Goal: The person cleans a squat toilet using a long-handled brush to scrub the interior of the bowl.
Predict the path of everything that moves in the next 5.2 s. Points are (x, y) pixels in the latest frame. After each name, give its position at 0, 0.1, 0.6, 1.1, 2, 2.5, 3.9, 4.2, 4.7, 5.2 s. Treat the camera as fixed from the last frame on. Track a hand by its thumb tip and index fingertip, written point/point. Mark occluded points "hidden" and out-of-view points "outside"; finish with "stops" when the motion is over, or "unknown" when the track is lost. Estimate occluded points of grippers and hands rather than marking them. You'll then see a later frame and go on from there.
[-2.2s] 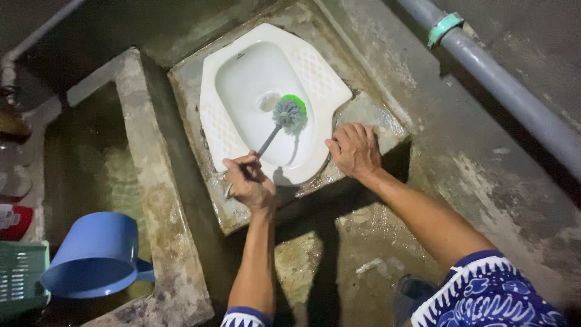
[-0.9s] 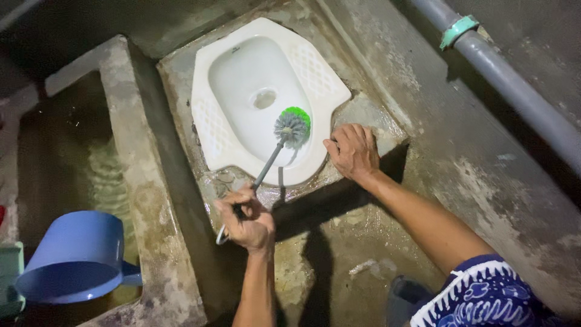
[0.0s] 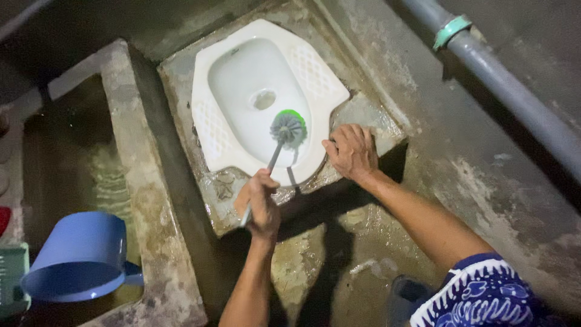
toilet brush with grey and green bristles: (275, 156) (272, 164) (277, 168) (285, 171) (276, 157) (281, 159) (277, 152) (273, 151) (268, 147) (273, 141)
left hand: (254, 182)/(274, 185) (242, 200)/(263, 198) (255, 203)/(277, 204) (277, 215)/(294, 215) (272, 172)/(285, 177) (288, 180)/(300, 189) (315, 175)/(304, 188) (295, 166)/(299, 172) (253, 157)/(272, 160) (269, 157)/(284, 157)

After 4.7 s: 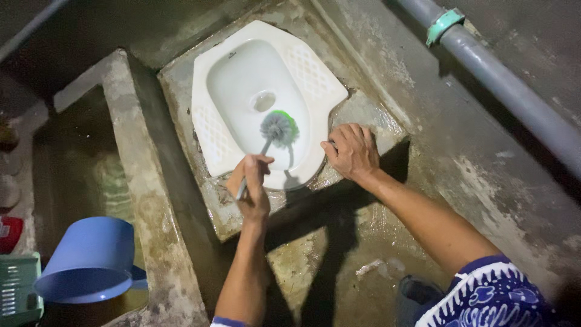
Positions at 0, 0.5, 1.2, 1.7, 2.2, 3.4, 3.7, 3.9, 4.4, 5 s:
toilet brush with grey and green bristles: (264, 150) (270, 144) (270, 153) (273, 154) (274, 153) (294, 161) (296, 151) (295, 159) (328, 151) (341, 98)
left hand: (249, 160)/(269, 163) (266, 160)/(282, 159) (239, 180)/(257, 182) (229, 192)/(256, 187) (238, 192)/(260, 186) (345, 208)/(328, 162) (352, 211)/(327, 158) (330, 241)/(320, 167) (307, 188)/(292, 154) (298, 183)/(302, 163)
right hand: (325, 144)/(334, 141) (325, 145)/(333, 141) (326, 145)/(335, 140) (326, 145)/(334, 141) (326, 144)/(334, 140) (335, 146)/(339, 145) (318, 166)/(311, 178) (320, 176)/(318, 183) (396, 200)/(389, 164) (378, 138)/(373, 117)

